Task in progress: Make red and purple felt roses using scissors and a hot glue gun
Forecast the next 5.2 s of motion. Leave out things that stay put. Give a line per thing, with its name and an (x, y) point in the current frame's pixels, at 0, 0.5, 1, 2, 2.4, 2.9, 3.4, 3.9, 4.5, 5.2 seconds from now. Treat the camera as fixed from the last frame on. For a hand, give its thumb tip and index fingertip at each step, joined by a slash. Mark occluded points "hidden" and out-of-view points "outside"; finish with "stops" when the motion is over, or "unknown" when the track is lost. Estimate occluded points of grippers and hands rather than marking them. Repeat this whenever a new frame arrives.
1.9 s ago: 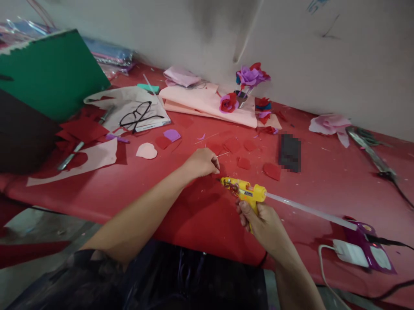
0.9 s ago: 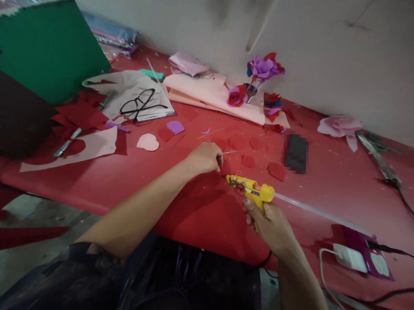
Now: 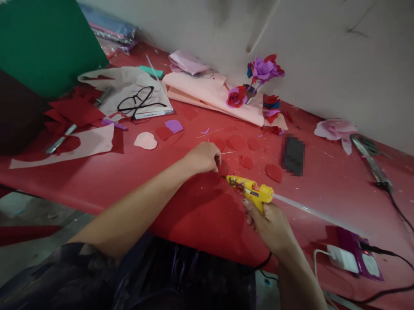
yellow hot glue gun: (256, 193) (257, 191) (306, 194) (310, 202) stops
thin wooden stick: (224, 153) (224, 153) (224, 149) (231, 130) (244, 152) (246, 150) (246, 149) (244, 152) stops
red felt petal: (223, 171) (223, 168) (221, 165) (234, 159) (261, 154) (258, 154) (254, 151) (250, 155) (247, 157) (244, 158)
left hand: (216, 171)/(220, 167) (215, 171)/(219, 167) (215, 164)/(219, 163) (228, 143)/(231, 140) (241, 154)/(240, 144) (244, 153)/(240, 150) (243, 153)/(240, 151) (241, 155)/(240, 155) (247, 153)/(238, 157) (241, 156)/(240, 158)
right hand: (244, 199)/(251, 223) (245, 198)/(252, 220) (290, 198)/(290, 198) (239, 157)/(236, 158) (269, 147)/(268, 146) (265, 147)/(263, 145) (263, 147)/(260, 147) (255, 150)/(252, 150) (255, 150)/(250, 151) (247, 155)/(244, 158)

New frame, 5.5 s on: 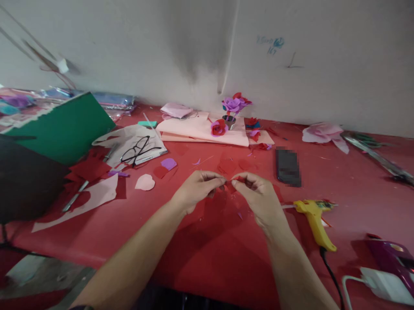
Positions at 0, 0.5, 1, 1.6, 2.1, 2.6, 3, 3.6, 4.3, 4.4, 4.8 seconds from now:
red felt petal: (230, 184) (229, 186) (228, 186) (228, 186) (229, 185) (229, 186) (229, 185) (229, 185) (231, 182) (232, 181) (234, 174)
left hand: (227, 181)/(229, 185) (229, 186)/(228, 189) (227, 185)/(227, 186) (228, 185)/(226, 185) (229, 188)/(228, 189) (229, 189)/(224, 188) (229, 185)/(227, 189) (228, 188)/(226, 188) (232, 189)/(229, 190) (232, 188)/(230, 190) (232, 184)/(229, 182)
right hand: (232, 181)/(232, 183) (232, 184)/(231, 184) (230, 184)/(228, 183) (230, 182)/(228, 182) (230, 183)/(228, 183) (231, 182)/(229, 183) (231, 182)/(229, 183) (231, 181)/(229, 178) (232, 182)/(234, 169) (233, 182)/(236, 169) (230, 182)/(230, 177)

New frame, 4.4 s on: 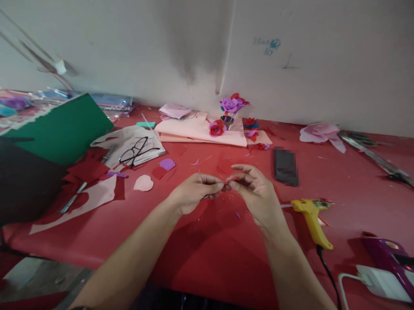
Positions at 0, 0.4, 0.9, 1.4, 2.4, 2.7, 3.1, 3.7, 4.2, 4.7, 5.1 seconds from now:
thin wooden stick: (225, 183) (225, 179) (231, 181) (228, 180) (224, 178) (223, 180) (218, 179) (219, 181) (219, 180) (236, 170) (222, 174)
red felt petal: (229, 181) (231, 174) (235, 170) (230, 172) (219, 172) (216, 173) (213, 171) (214, 173) (216, 171) (237, 162) (219, 169)
left hand: (229, 188)/(228, 190) (229, 184)/(227, 182) (236, 192)/(236, 190) (236, 191)/(232, 190) (224, 179)/(223, 174) (225, 180)/(220, 182) (226, 182)/(214, 181) (222, 182)/(218, 181) (228, 185)/(223, 169) (177, 157)/(169, 148) (222, 175)/(223, 172)
right hand: (231, 182)/(233, 169) (228, 182)/(227, 177) (230, 178)/(227, 181) (228, 179)/(223, 181) (224, 182)/(221, 182) (222, 182)/(217, 182) (218, 184)/(215, 187) (217, 186)/(213, 186) (219, 184)/(214, 183) (235, 174)/(233, 172) (225, 178)/(222, 176)

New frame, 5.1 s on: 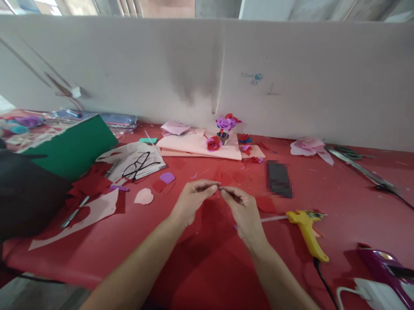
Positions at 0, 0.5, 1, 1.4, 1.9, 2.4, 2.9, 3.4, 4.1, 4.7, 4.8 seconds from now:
thin wooden stick: (219, 187) (208, 180) (202, 175) (213, 184) (198, 177) (197, 178) (197, 180) (197, 181) (202, 180) (189, 175) (187, 174)
red felt petal: (216, 183) (206, 172) (204, 168) (216, 177) (200, 168) (163, 162) (164, 165) (198, 173) (202, 173) (190, 169) (179, 164)
purple felt petal: (167, 177) (167, 177) (167, 177) (167, 177) (167, 177) (167, 177) (167, 173) (212, 192) (212, 189) (199, 185) (184, 179)
left hand: (219, 187)/(220, 185) (211, 180)/(206, 184) (204, 176)/(200, 179) (218, 187)/(213, 189) (201, 174)/(199, 177) (166, 170)/(168, 171) (162, 172)/(163, 167) (218, 189)/(213, 188) (220, 194)/(218, 187) (199, 185)/(200, 181) (185, 180)/(187, 176)
right hand: (222, 191)/(219, 189) (215, 198)/(211, 201) (230, 193)/(227, 197) (234, 188)/(236, 199) (229, 190)/(228, 188) (228, 189)/(229, 198) (224, 191)/(227, 202) (218, 193)/(219, 191) (217, 193)/(217, 193) (226, 189)/(227, 190) (235, 186)/(234, 186)

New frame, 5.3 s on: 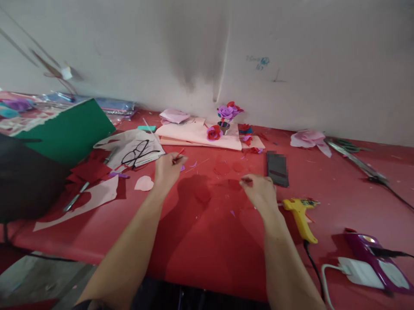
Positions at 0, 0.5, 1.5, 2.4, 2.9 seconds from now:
thin wooden stick: (177, 158) (184, 162) (200, 171) stops
red felt petal: (181, 152) (187, 155) (200, 164) stops
red felt petal: (202, 195) (202, 195) (220, 177) (221, 174) (220, 178)
left hand: (185, 160)/(186, 162) (203, 187)/(203, 184) (216, 179)/(213, 185) (215, 169)/(212, 179) (219, 175)/(215, 180)
right hand: (244, 182)/(242, 180) (239, 186)/(239, 186) (228, 180)/(228, 175) (229, 175)/(229, 176) (227, 173)/(224, 183)

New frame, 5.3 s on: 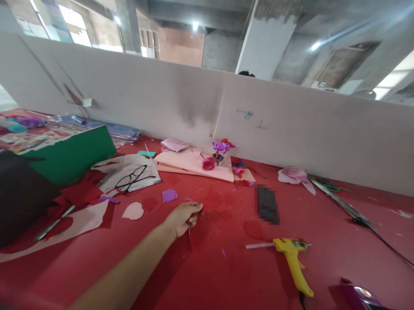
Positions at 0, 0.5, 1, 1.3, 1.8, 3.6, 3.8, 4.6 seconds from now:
yellow hot glue gun: (292, 256) (292, 256) (292, 256) (292, 256) (292, 256) (295, 249) (306, 252) (218, 248)
thin wooden stick: (190, 227) (192, 226) (192, 226) (191, 227) hidden hidden hidden (198, 210)
red felt petal: (199, 234) (199, 234) (199, 234) (199, 234) (188, 239) (202, 228) stops
left hand: (207, 206)/(201, 210) (208, 209)/(202, 213) (207, 208)/(203, 212) (206, 208)/(203, 212) (198, 193)/(192, 199) (204, 224)/(207, 222) (202, 224)/(204, 225) (201, 224)/(201, 225)

